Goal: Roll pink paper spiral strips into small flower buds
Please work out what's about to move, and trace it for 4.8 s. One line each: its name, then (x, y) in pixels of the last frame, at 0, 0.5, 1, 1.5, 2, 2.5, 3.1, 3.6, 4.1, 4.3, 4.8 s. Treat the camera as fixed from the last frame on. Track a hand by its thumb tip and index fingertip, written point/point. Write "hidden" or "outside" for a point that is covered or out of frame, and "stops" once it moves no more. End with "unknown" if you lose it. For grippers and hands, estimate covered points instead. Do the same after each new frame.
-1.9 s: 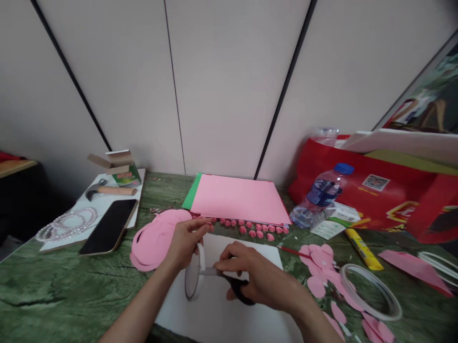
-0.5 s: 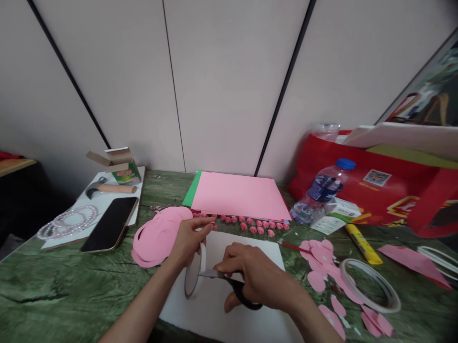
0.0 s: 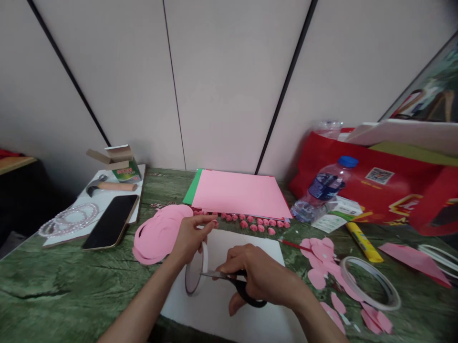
thin roll of double-sided tape: (195, 269) (191, 263) (190, 255) (191, 257) (187, 256) (192, 259) (194, 266) (189, 263) stops
black-handled scissors: (233, 281) (231, 269) (237, 268) (239, 268) (254, 275) (260, 263) stops
small rolled pink paper bud: (216, 224) (205, 219) (197, 217) (196, 218) (195, 216) (203, 218) hidden hidden hidden hidden hidden
left hand: (217, 223)/(218, 218) (207, 222)/(209, 218) (199, 216)/(202, 213) (197, 217)/(202, 214) (198, 216)/(200, 213) (205, 217)/(206, 215) (209, 226)/(218, 220) (205, 222)/(211, 218) stops
right hand: (223, 319)/(223, 289) (237, 266)/(228, 270) (250, 268)/(239, 268) (251, 270)/(239, 271) (264, 276)/(247, 269) (216, 260)/(215, 266) (216, 265)/(215, 268) (216, 257)/(211, 264) (212, 259)/(212, 264) (217, 258)/(212, 266) (214, 267)/(211, 273)

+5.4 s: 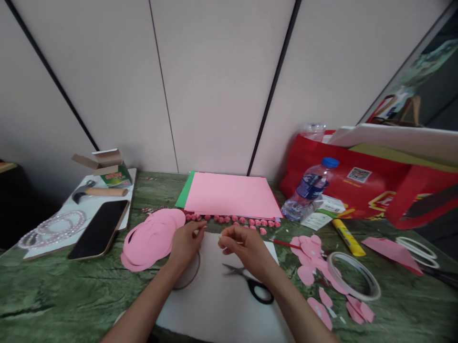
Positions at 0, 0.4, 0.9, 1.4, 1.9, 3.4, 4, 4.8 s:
thin roll of double-sided tape: (185, 269) (191, 268) (198, 282) (197, 294) stops
small rolled pink paper bud: (205, 226) (212, 224) (221, 229) (222, 230) (222, 228) (223, 229) (222, 229) (222, 234)
left hand: (204, 227)/(209, 222) (211, 225)/(215, 219) (220, 230)/(223, 225) (223, 232)/(224, 226) (224, 231)/(223, 224) (222, 230)/(225, 223) (222, 231)/(224, 226) (224, 235)/(227, 234)
right hand: (223, 236)/(224, 242) (229, 226)/(228, 233) (226, 230)/(224, 234) (229, 232)/(226, 237) (229, 229)/(225, 234) (226, 226)/(226, 233) (226, 228)/(224, 231) (227, 231)/(224, 236)

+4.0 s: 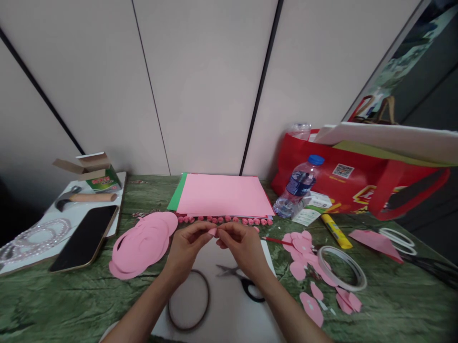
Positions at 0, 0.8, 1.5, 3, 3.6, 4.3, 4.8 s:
small rolled pink paper bud: (213, 232) (214, 236) (211, 233) (212, 239) stops
left hand: (214, 233)/(215, 228) (216, 237)/(218, 236) (213, 234)/(214, 230) (215, 239)/(218, 240) stops
right hand: (217, 230)/(215, 234) (218, 233)/(216, 238) (217, 230)/(216, 235) (216, 238)/(213, 244) stops

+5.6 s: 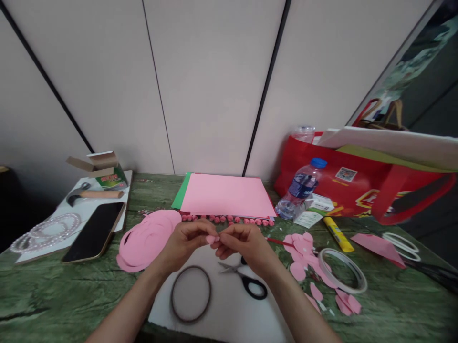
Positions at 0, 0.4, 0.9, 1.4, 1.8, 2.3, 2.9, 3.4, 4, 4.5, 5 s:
small rolled pink paper bud: (213, 239) (212, 241) (211, 238) (213, 239) (204, 226) (216, 233) (217, 235) (216, 232) (212, 233) (212, 238) (215, 235)
left hand: (214, 240)/(215, 241) (214, 239)/(217, 240) (212, 236)/(217, 236) (215, 237)/(218, 236) (204, 227)/(207, 219) (214, 230)/(217, 224) (217, 233)/(218, 227) (216, 233)/(216, 229) (215, 234)/(214, 229) (217, 239)/(214, 238) (220, 238)/(219, 239)
right hand: (221, 235)/(216, 240) (219, 238)/(214, 242) (225, 232)/(227, 233) (220, 236)/(220, 241) (229, 230)/(229, 234) (227, 233)/(217, 232) (225, 234)/(218, 233) (225, 232)/(215, 231) (217, 238)/(208, 232) (214, 241)/(208, 236) (218, 238)/(212, 237)

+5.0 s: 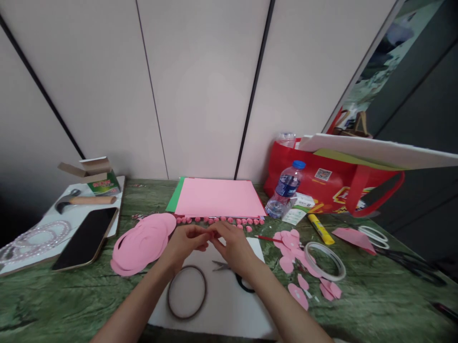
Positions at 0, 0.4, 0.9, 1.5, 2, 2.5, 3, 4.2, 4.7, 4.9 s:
thin roll of double-sided tape: (187, 293) (187, 293) (187, 293) (187, 293) (187, 293) (187, 293) (192, 284) (181, 290) stops
black-handled scissors: (234, 271) (234, 271) (234, 271) (234, 271) (234, 271) (234, 271) (237, 275) (260, 269) (266, 265) (266, 265)
small rolled pink paper bud: (210, 232) (209, 231) (210, 230) (221, 222) (220, 224) stops
pink paper spiral strip: (141, 242) (141, 242) (141, 242) (141, 242) (141, 242) (141, 242) (141, 242) (148, 240) (150, 235) (147, 220)
left hand: (214, 235)/(213, 236) (210, 228)/(214, 234) (212, 229)/(214, 231) (202, 220)/(202, 222) (202, 224)/(204, 225) (200, 257)/(195, 255) (185, 264)/(190, 265) (141, 242)/(154, 235) (140, 229)/(143, 227) (142, 210)/(141, 210)
right hand: (212, 236)/(206, 235) (212, 234)/(210, 233) (212, 235)/(210, 230) (223, 222)/(221, 224) (220, 227)/(216, 227) (232, 250)/(228, 246) (234, 282)/(229, 258) (246, 264)/(237, 248) (229, 302)/(223, 292) (229, 296)/(223, 294)

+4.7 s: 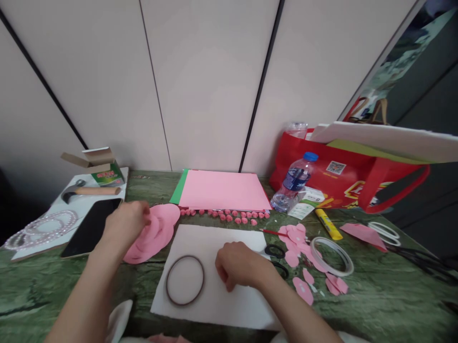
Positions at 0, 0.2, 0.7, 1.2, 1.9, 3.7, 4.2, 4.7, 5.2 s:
pink paper spiral strip: (153, 227) (150, 212) (160, 217) (153, 254) (95, 319) outside outside (118, 293) (102, 250)
white plush toy: (193, 340) (193, 340) (193, 340) (193, 340) outside outside outside outside outside
left hand: (143, 220)/(146, 218) (145, 202)/(143, 201) (167, 199)/(164, 194) (163, 211)/(160, 204) (134, 220)/(130, 211) (137, 264)/(129, 255) (148, 253)/(152, 257) (107, 246)/(108, 248) (83, 242)/(90, 241)
right hand: (233, 293)/(226, 283) (233, 287)/(227, 286) (234, 294)/(227, 281) (261, 288)/(253, 282) unknown

